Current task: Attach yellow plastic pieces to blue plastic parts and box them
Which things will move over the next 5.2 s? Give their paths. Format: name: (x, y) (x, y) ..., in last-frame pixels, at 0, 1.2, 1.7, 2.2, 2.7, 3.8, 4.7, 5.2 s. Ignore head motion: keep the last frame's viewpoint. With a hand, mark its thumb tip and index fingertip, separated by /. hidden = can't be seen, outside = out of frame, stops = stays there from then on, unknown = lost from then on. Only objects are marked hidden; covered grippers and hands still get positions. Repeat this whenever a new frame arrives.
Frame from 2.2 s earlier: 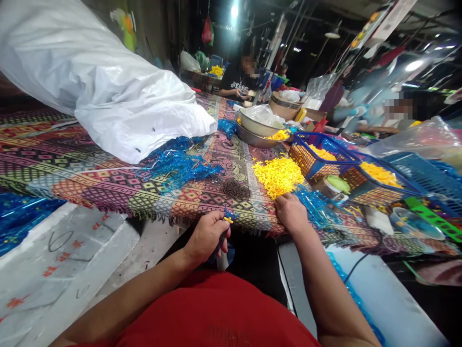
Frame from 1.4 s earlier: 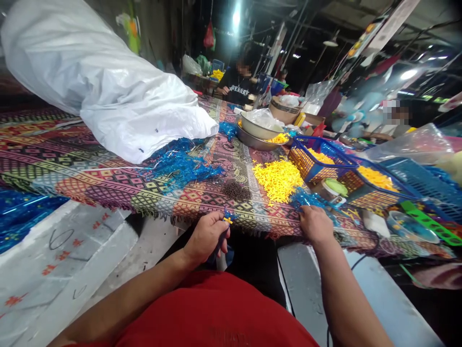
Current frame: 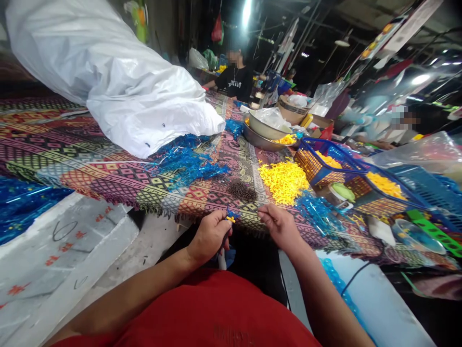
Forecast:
blue plastic shell with yellow insert: (227, 224) (230, 225) (231, 226) (230, 226) (227, 225) (218, 221) (206, 210) (205, 209)
translucent blue plastic shell: hidden hidden (301, 208) (282, 213) (273, 210) (245, 223) (213, 202) (212, 203)
left hand: (231, 223)/(231, 229) (232, 224)/(233, 232) (234, 225)/(236, 232) (234, 222)/(235, 228) (230, 222)/(233, 227) (222, 218)/(225, 222) (210, 210)/(213, 215) (208, 209)/(211, 214)
right hand: (260, 214)/(257, 216) (270, 210)/(269, 212) (301, 213)/(302, 211) (287, 219)/(284, 213) (273, 220)/(272, 214) (245, 219)/(243, 209) (217, 211)/(208, 208) (211, 212)/(209, 216)

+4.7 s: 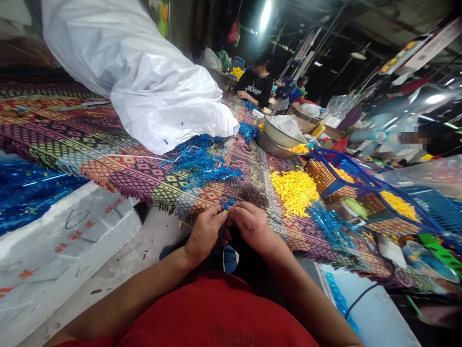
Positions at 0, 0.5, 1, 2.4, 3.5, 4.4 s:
blue plastic shell with yellow insert: (223, 213) (222, 212) hidden (228, 229) (248, 235) (222, 219)
right hand: (234, 215)/(225, 211) (229, 216)/(224, 220) (222, 215)/(219, 217) (246, 205)/(244, 202) (261, 230)/(258, 232) (258, 209)/(256, 208)

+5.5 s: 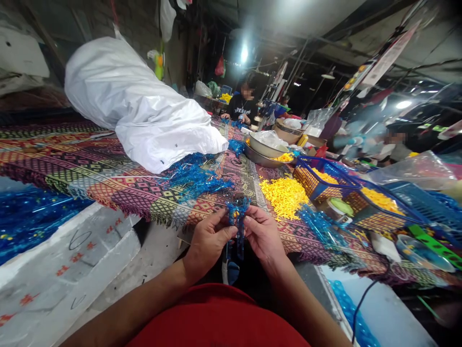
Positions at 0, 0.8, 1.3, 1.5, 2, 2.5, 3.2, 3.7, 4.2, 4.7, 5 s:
blue plastic shell with yellow insert: (231, 221) (235, 222) (236, 220) (238, 220) (236, 221) (235, 220) (241, 222) (241, 219) (238, 219) (222, 211) (230, 212)
translucent blue plastic shell: (242, 223) (240, 218) (240, 218) (240, 218) (239, 219) (236, 219) (243, 221) (242, 219) (238, 219) (222, 211) (230, 212)
left hand: (238, 229)/(238, 212) (240, 231)/(244, 217) (240, 231)/(245, 219) (241, 231)/(246, 222) (239, 231)/(243, 231) (235, 224)/(240, 216) (236, 229)/(238, 231) (239, 238)/(236, 245) (235, 224)/(235, 227) (233, 206)/(230, 203) (241, 221)/(236, 218)
right hand: (244, 219)/(242, 208) (241, 220)/(240, 218) (243, 221)/(242, 223) (243, 221)/(242, 224) (239, 223)/(239, 225) (237, 221)/(241, 224) (241, 217)/(244, 218) (238, 217)/(242, 217) (233, 224)/(234, 228) (225, 232)/(225, 246) (229, 245)/(222, 241)

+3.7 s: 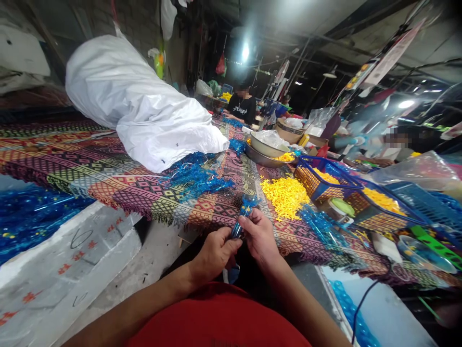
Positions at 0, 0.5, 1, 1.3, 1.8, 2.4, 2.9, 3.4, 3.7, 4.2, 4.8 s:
blue plastic shell with yellow insert: (243, 218) (239, 218) (224, 210) (231, 212) (254, 238) (240, 235) (246, 237) (246, 232) (241, 234) (232, 222) (249, 236)
translucent blue plastic shell: (243, 218) (239, 218) (224, 210) (231, 212) (254, 238) (241, 234) (247, 236) (247, 231) (243, 234) (232, 222) (249, 236)
left hand: (240, 237)/(238, 244) (236, 223)/(237, 226) (235, 205)/(231, 202) (243, 221)/(238, 217) (251, 248)/(250, 246) (239, 248)/(244, 247) (237, 247)/(241, 242) (238, 238)/(236, 243) (235, 241)/(230, 237) (223, 221)/(223, 210) (245, 243)/(249, 239)
right hand: (239, 216)/(244, 217) (234, 224)/(235, 227) (227, 231)/(227, 245) (230, 244)/(224, 240) (234, 247)/(235, 225) (249, 241)/(239, 223) (247, 242)/(242, 232) (253, 239)/(250, 217) (250, 233)/(241, 223) (256, 230)/(251, 223) (251, 240)/(247, 228)

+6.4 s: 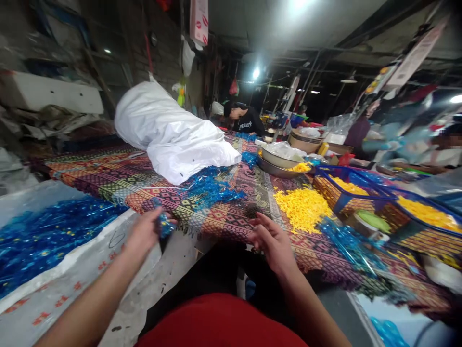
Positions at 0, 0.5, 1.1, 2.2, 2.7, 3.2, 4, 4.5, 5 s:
translucent blue plastic shell: hidden hidden hidden (233, 243) (235, 247) (241, 237) (328, 221) hidden hidden
left hand: (163, 209)/(165, 212) (135, 191)/(132, 185) (201, 191)/(204, 191) (242, 235)/(240, 236) (246, 240)/(242, 238) (248, 232)/(245, 227) (217, 199)/(217, 199) (217, 201)/(218, 200) (228, 198)/(225, 194)
right hand: (259, 227)/(256, 215) (270, 231)/(269, 223) (302, 233)/(299, 228) (297, 233)/(295, 239) (300, 236)/(293, 238) (276, 235)/(275, 233) (324, 229)/(322, 227) (299, 234)/(295, 234) (297, 235)/(296, 239)

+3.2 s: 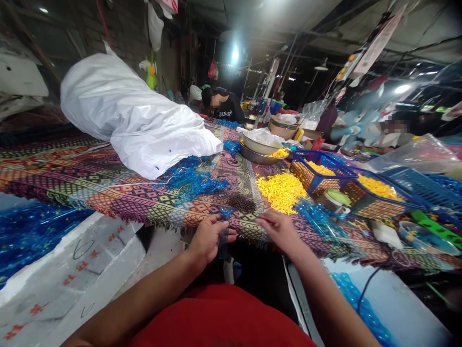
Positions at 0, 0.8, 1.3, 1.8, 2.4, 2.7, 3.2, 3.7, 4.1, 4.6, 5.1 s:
translucent blue plastic shell: (224, 229) (302, 203) hidden hidden hidden hidden hidden hidden hidden hidden hidden
translucent blue plastic shell: hidden hidden hidden (200, 189) (229, 233) (230, 235) (230, 236) (220, 233) (217, 230) stops
small yellow plastic piece: hidden hidden hidden hidden (254, 224) (237, 228) (232, 230) (223, 225) (220, 221) stops
left hand: (230, 224)/(227, 218) (197, 192)/(197, 193) (198, 194)/(199, 193) (208, 190)/(205, 186) (236, 234)/(235, 229) (240, 237)/(240, 230) (238, 239)/(238, 232) (227, 229)/(227, 231) (223, 225)/(223, 228) stops
right hand: (258, 222)/(256, 220) (299, 212)/(298, 209) (278, 219)/(274, 219) (276, 219)/(276, 223) (254, 224)/(254, 222) (242, 227)/(239, 227) (240, 231)/(233, 232) (245, 221)/(239, 220) (247, 213)/(246, 217) (243, 211)/(241, 212) (244, 211)/(243, 214)

